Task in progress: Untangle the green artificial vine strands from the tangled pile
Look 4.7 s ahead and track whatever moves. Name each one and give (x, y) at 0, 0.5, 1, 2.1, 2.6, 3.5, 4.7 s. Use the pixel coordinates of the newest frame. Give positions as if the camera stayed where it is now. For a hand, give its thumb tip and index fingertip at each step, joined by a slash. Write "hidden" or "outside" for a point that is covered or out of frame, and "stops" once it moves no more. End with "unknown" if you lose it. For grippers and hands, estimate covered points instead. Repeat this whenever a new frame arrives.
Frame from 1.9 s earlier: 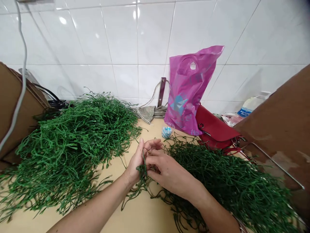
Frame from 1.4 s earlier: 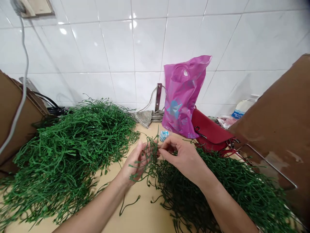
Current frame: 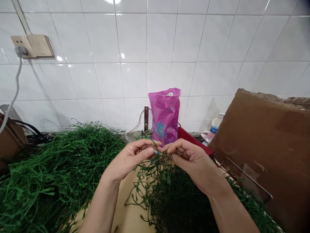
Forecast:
green artificial vine strands: (155, 155) (152, 154) (155, 150) (152, 150) (144, 167) (154, 166) (159, 152)
left hand: (155, 147)/(161, 148) (159, 151)/(156, 151) (160, 151)/(163, 152) (167, 152)/(161, 159) (162, 156)/(159, 162) (174, 159)/(165, 166) (170, 155)/(161, 147)
right hand: (167, 154)/(168, 155) (165, 152)/(164, 147) (170, 150)/(167, 147) (170, 154)/(164, 157) (177, 155)/(177, 159) (172, 164)/(167, 165) (169, 151)/(170, 152)

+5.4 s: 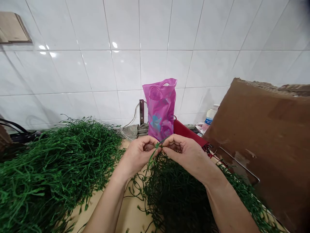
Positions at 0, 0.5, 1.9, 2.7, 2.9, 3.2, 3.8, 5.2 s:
green artificial vine strands: (155, 153) (155, 152) (154, 154) (153, 153) (148, 150) (153, 146) (154, 145) (147, 152)
left hand: (167, 150)/(162, 150) (167, 151)/(161, 152) (166, 150)/(160, 146) (167, 158)/(169, 160) (165, 152)/(166, 156) (166, 151)/(167, 154) (165, 146)/(157, 148) (163, 141)/(161, 143)
right hand: (162, 148)/(161, 148) (165, 151)/(161, 151) (158, 150)/(159, 149) (170, 162)/(171, 157) (165, 157)/(169, 152) (168, 156)/(170, 152) (161, 144)/(161, 141) (158, 145)/(158, 156)

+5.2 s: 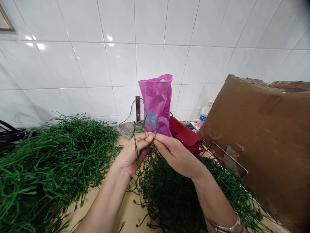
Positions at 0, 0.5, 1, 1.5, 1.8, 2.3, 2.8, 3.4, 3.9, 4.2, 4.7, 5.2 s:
green artificial vine strands: (141, 148) (143, 147) (131, 148) (149, 145) (162, 142) (162, 143) (163, 145) (137, 141) (156, 145) (153, 144) (139, 150) (121, 148)
left hand: (157, 137)/(156, 138) (150, 131)/(147, 134) (144, 129)/(139, 133) (154, 139)/(150, 137) (157, 146)/(154, 141) (157, 142)/(155, 140) (153, 143)/(154, 143) (156, 141)/(151, 138) (162, 141)/(155, 140) (160, 139)/(153, 140) (153, 131)/(150, 131) (131, 127)/(131, 117)
right hand: (152, 141)/(153, 151) (148, 151)/(161, 162) (159, 147)/(160, 150) (152, 142)/(155, 144) (153, 141)/(160, 148) (150, 144)/(155, 144) (155, 142)/(156, 149) (166, 166)/(169, 171) (157, 141)/(156, 147) (150, 143)/(153, 149) (151, 141)/(144, 147) (170, 145)/(172, 160)

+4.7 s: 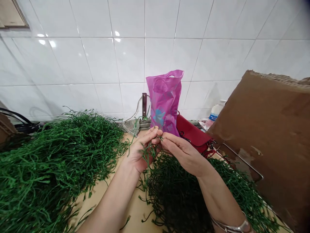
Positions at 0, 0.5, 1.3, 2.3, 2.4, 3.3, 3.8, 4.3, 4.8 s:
green artificial vine strands: (147, 148) (129, 145) (157, 134) (177, 129) (178, 127) (175, 140) (152, 134) (156, 142) (145, 139)
left hand: (161, 129)/(158, 128) (139, 124)/(139, 114) (169, 130)/(169, 125) (168, 138)/(166, 137) (168, 138)/(167, 133) (160, 133)/(163, 135) (164, 133)/(160, 137) (175, 143)/(166, 144) (173, 137)/(164, 140)
right hand: (160, 139)/(152, 144) (184, 144)/(183, 160) (165, 141)/(164, 144) (169, 135)/(171, 138) (168, 137)/(169, 137) (163, 136)/(166, 135) (167, 138)/(168, 137) (172, 145)/(169, 144) (192, 138)/(192, 141)

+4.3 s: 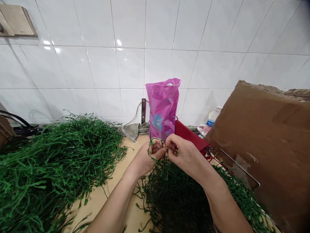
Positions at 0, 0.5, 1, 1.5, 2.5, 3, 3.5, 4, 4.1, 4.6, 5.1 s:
green artificial vine strands: (154, 148) (143, 144) (158, 152) (161, 151) (153, 145) (149, 145) (152, 144) (163, 144) (175, 140) (174, 136) (160, 151)
left hand: (173, 148)/(164, 150) (170, 143)/(162, 145) (173, 149)/(166, 146) (165, 147)/(168, 149) (166, 145)/(162, 151) (169, 146)/(161, 150) (169, 150)/(160, 147) (166, 155)/(163, 156) (170, 156)/(164, 156) (164, 139)/(159, 144) (167, 153)/(165, 151)
right hand: (170, 150)/(167, 149) (189, 144)/(189, 146) (169, 148)/(168, 150) (164, 147)/(167, 147) (178, 159)/(179, 164) (168, 149)/(166, 153) (166, 143)/(164, 151) (168, 146)/(166, 153) (169, 145)/(168, 151) (181, 141)/(179, 138) (167, 148)/(165, 150)

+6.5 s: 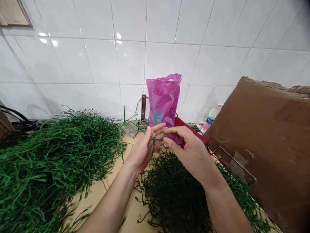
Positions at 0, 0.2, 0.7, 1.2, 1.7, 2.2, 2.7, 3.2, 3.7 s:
green artificial vine strands: (140, 133) (138, 135) (181, 139) (183, 143) (186, 149) (186, 149) (188, 151) (188, 150) (188, 165)
left hand: (151, 125)/(166, 124) (154, 127)/(167, 124) (164, 136)/(166, 132) (161, 143)/(162, 137) (163, 142)/(159, 142) (165, 143)/(161, 144) (166, 142)/(160, 144) (164, 136)/(159, 143) (167, 145)/(162, 152)
right hand: (165, 138)/(162, 134) (162, 138)/(158, 136) (160, 137)/(159, 140) (161, 139)/(160, 141) (161, 142)/(159, 138) (162, 141)/(160, 139) (162, 145)/(163, 143) (164, 140)/(165, 143) (160, 150)/(165, 159)

